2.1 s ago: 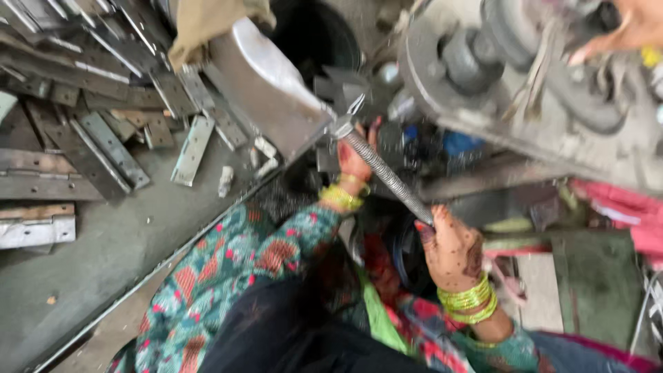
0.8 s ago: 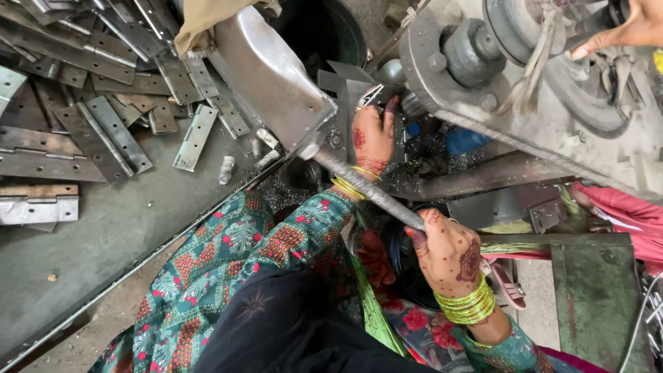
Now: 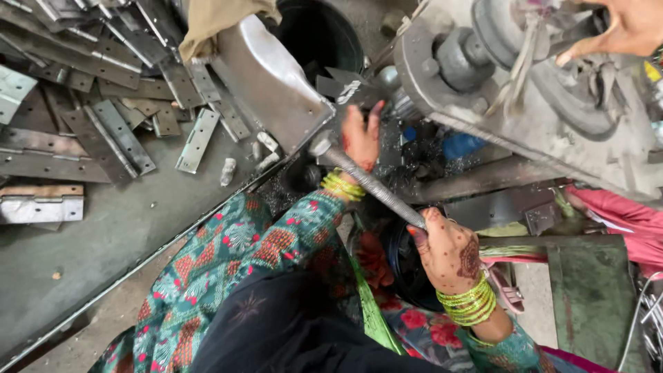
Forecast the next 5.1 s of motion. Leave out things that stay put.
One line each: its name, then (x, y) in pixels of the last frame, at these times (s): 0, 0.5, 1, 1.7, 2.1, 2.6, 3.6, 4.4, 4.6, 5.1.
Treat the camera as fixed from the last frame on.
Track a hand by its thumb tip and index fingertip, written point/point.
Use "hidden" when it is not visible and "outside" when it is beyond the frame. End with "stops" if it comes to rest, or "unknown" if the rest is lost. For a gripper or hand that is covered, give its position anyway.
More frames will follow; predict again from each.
long threaded steel bolt: (373, 186) (396, 168) (327, 198) (352, 198) (319, 324) (387, 160) (366, 176) (379, 169) (351, 195) (380, 122)
folded metal hinge piece: (349, 93) (363, 103) (367, 97) (348, 95) (368, 100) (349, 104) (364, 107) (348, 105) (367, 101) (369, 103)
left hand: (376, 117)/(366, 109) (381, 110)/(376, 110) (387, 105)/(379, 108) (380, 114)/(368, 123) (389, 107)/(389, 96) (372, 127)/(370, 117) (384, 115)/(380, 109) (367, 127)/(360, 114) (384, 115)/(384, 107) (376, 115)/(374, 104)
right hand: (413, 228)/(424, 215) (415, 179)/(418, 167) (388, 230)/(400, 212) (407, 234)/(419, 223) (389, 269)/(394, 250) (421, 212)/(433, 203) (406, 217)/(419, 209) (416, 224)/(425, 218) (398, 229)/(408, 220) (405, 169)/(418, 167)

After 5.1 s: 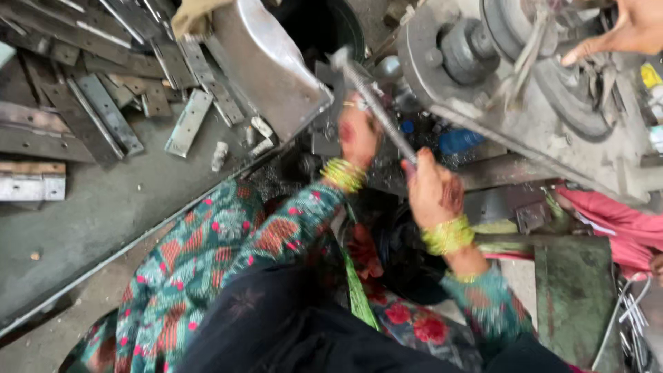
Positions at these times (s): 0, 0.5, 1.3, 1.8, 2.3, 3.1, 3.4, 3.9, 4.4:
long threaded steel bolt: (379, 112) (306, 201) (349, 180) (276, 134) (133, 120) stops
folded metal hinge piece: (368, 93) (369, 95) (341, 97) (301, 177) hidden hidden hidden hidden hidden
left hand: (375, 106)/(373, 94) (381, 106)/(386, 90) (367, 110)/(356, 125) (307, 189)/(302, 189) (287, 177)/(288, 169) (368, 117)/(367, 110) (365, 114)/(361, 107) (361, 115)/(358, 105) (361, 120)/(357, 111)
right hand: (401, 162)/(415, 160) (373, 222)/(388, 212) (391, 220)/(402, 209) (323, 183)/(328, 184) (370, 134)/(371, 133) (431, 95)/(423, 87) (422, 113)/(417, 102) (420, 130)/(415, 115) (420, 161)/(396, 136)

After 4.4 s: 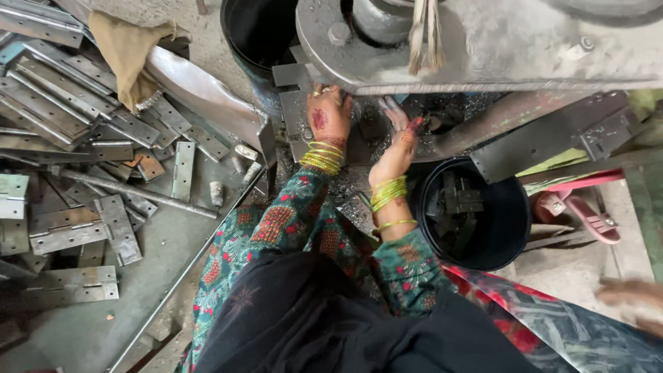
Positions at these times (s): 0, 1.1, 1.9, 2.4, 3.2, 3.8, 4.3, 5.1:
right hand: (419, 126)/(390, 104) (397, 54)/(391, 48) (392, 51)/(394, 47) (395, 55)/(386, 50) (389, 45)/(387, 41) (398, 64)/(393, 57) (380, 98)/(381, 90) (354, 89)/(363, 78)

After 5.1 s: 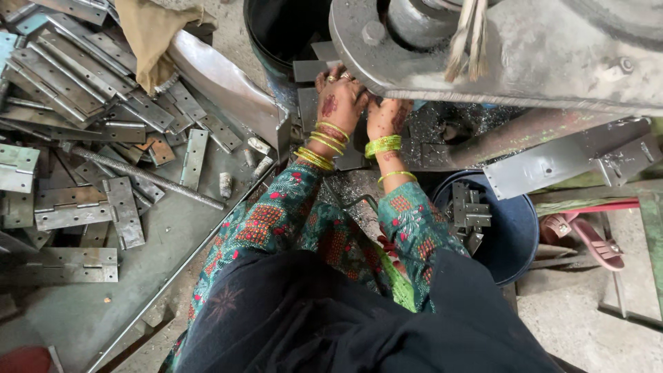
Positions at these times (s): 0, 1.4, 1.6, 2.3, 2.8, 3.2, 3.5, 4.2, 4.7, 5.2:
long threaded steel bolt: (143, 175) (138, 181) (137, 177) (537, 247) hidden hidden hidden hidden hidden hidden
left hand: (367, 95)/(366, 82) (172, 199)/(185, 188) (172, 196)/(184, 180) (509, 242)/(574, 248) (628, 284)/outside (641, 295)/outside (642, 290)/outside (588, 270)/(624, 247) (341, 115)/(339, 95) (353, 114)/(355, 98)
right hand: (372, 91)/(382, 81) (354, 103)/(364, 97) (351, 102)/(360, 97) (341, 99)/(355, 93) (341, 90)/(351, 83) (345, 96)/(353, 90) (344, 96)/(353, 92) (341, 91)/(343, 90) (349, 100)/(356, 96) (374, 94)/(383, 80)

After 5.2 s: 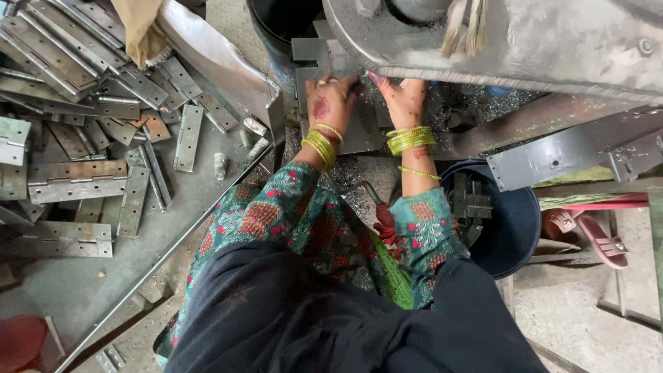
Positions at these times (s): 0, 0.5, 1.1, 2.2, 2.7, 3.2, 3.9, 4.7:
small dark metal block: hidden hidden hidden (400, 121) (373, 87) (387, 83) hidden hidden
left hand: (355, 97)/(358, 80) (361, 96)/(359, 84) (361, 97)/(359, 85) (356, 98)/(357, 88) (354, 102)/(353, 83) (358, 102)/(358, 86) (373, 83)/(373, 69) (378, 104)/(372, 92)
right hand: (376, 76)/(387, 61) (379, 63)/(392, 48) (431, 33)/(427, 30) (405, 123)/(400, 121) (361, 81)/(376, 80) (371, 82)/(390, 68) (394, 66)/(404, 57) (396, 68)/(406, 59)

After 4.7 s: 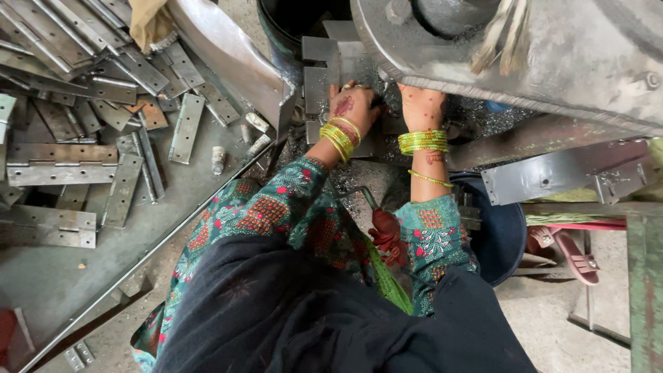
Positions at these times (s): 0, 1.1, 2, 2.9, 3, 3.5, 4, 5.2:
small dark metal block: hidden hidden (382, 104) hidden hidden hidden hidden (397, 126)
left hand: (380, 110)/(375, 98) (374, 110)/(373, 97) (365, 115)/(366, 98) (376, 97)/(359, 74) (375, 98)/(361, 82) (379, 93)/(370, 74) (382, 94)/(369, 65) (363, 99)/(360, 89)
right hand: (401, 76)/(412, 68) (396, 75)/(408, 69) (372, 97)/(379, 93) (364, 97)/(370, 90) (364, 104)/(369, 87) (363, 104)/(365, 99) (357, 99)/(367, 86) (370, 210)/(374, 204)

